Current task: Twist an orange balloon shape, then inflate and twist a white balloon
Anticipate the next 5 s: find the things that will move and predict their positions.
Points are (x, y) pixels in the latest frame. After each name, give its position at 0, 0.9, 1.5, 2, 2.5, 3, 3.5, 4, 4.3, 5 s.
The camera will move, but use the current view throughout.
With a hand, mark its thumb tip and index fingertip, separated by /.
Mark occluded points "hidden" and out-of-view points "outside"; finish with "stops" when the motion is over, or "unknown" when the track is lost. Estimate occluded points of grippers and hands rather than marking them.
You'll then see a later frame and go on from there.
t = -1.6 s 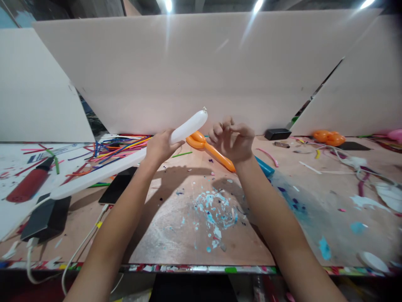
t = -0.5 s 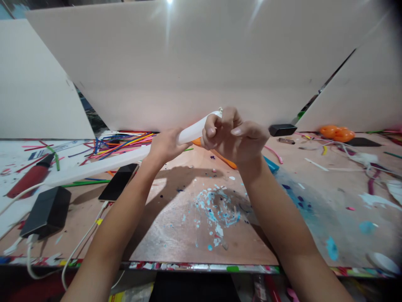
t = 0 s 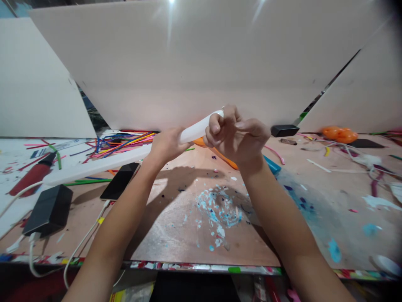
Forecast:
long white balloon: (134, 154) (129, 156) (136, 157) (147, 158) (142, 149) (140, 152) (138, 170) (134, 163) (145, 165) (154, 160)
left hand: (193, 143)/(186, 133) (186, 139)/(180, 131) (201, 146)/(188, 138) (211, 151)/(200, 147) (209, 153)/(202, 154) (209, 157)/(201, 148) (206, 156)/(195, 150) (203, 155)/(202, 153) (203, 153)/(196, 143) (200, 146)/(194, 141)
right hand: (238, 117)/(233, 124) (200, 136)/(204, 139) (207, 120)/(210, 127) (232, 107)/(224, 124) (219, 120)/(222, 134) (218, 123)/(222, 134) (227, 118)/(227, 129) (225, 119)/(231, 134) (225, 110)/(225, 122) (205, 131)/(211, 136)

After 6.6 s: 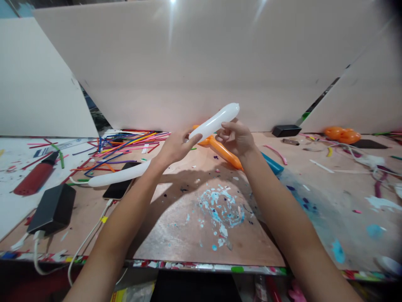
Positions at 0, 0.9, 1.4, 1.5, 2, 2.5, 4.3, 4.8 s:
long white balloon: (148, 167) (154, 139) (172, 116) (182, 108) (202, 101) (203, 105) (204, 159) (211, 127)
left hand: (202, 134)/(198, 137) (190, 134)/(193, 128) (187, 124)/(185, 126) (196, 131)/(195, 130) (195, 125)/(206, 132) (192, 143)/(207, 148) (193, 169)/(198, 163) (202, 144)/(203, 142)
right hand: (221, 123)/(224, 120) (241, 107)/(241, 116) (225, 114)/(231, 116) (226, 112)/(232, 112) (212, 126)/(207, 112) (202, 152)/(199, 144) (201, 146)/(216, 151) (196, 128)/(196, 134)

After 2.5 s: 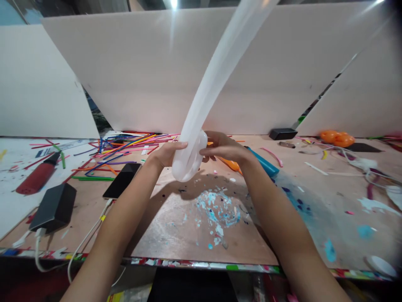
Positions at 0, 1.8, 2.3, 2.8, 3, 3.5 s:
long white balloon: (200, 109) (201, 160) (208, 129) (177, 127) (180, 116) (175, 127)
left hand: (189, 144)/(204, 150) (190, 170)/(196, 164) (199, 145)/(200, 144) (195, 140)/(194, 137) (185, 130)/(184, 139) (192, 138)/(188, 140)
right hand: (199, 153)/(196, 146) (198, 148)/(212, 153) (194, 131)/(194, 136) (191, 127)/(193, 138) (191, 129)/(192, 139) (190, 138)/(192, 144)

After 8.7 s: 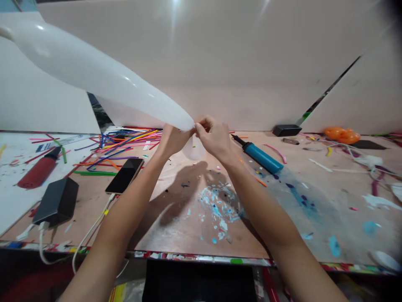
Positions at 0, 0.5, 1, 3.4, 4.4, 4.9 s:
long white balloon: (170, 113) (174, 117) (177, 121) (191, 126) (209, 110) (186, 119)
left hand: (198, 129)/(192, 129) (193, 120)/(190, 121) (199, 126)/(193, 124) unknown
right hand: (196, 124)/(194, 129) (194, 124)/(193, 127) (196, 125)/(195, 126) (202, 133)/(198, 134) (230, 100)/(228, 107) (220, 105)/(218, 116)

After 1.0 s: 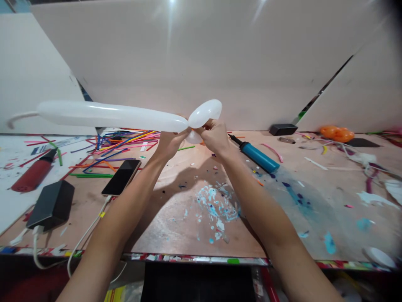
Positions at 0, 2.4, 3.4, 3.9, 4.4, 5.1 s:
long white balloon: (173, 122) (186, 127) (204, 111) (181, 120) (171, 126) (175, 115)
right hand: (192, 126)/(191, 126) (197, 134)/(194, 135) (223, 100)/(222, 108) (214, 106)/(213, 117) unknown

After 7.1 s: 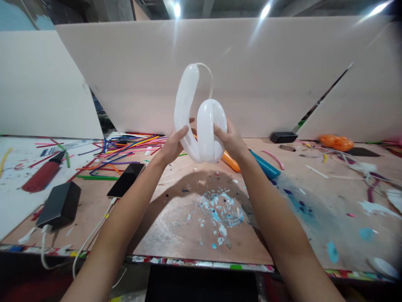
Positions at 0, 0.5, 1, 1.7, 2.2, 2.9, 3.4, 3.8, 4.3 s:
long white balloon: (201, 138) (192, 130) (208, 148) (211, 154) (194, 148) (195, 127) (216, 114) (208, 110) (211, 117)
left hand: (189, 126)/(194, 121) (202, 136)/(185, 113) (205, 165)/(207, 133) (207, 166)/(212, 150) unknown
right hand: (211, 124)/(210, 118) (196, 137)/(199, 127) (211, 122)/(212, 125) (214, 119)/(219, 131) (213, 126)/(211, 126) (233, 117)/(234, 118) (224, 124)/(227, 117) (216, 126)/(218, 116) (230, 129)/(227, 122)

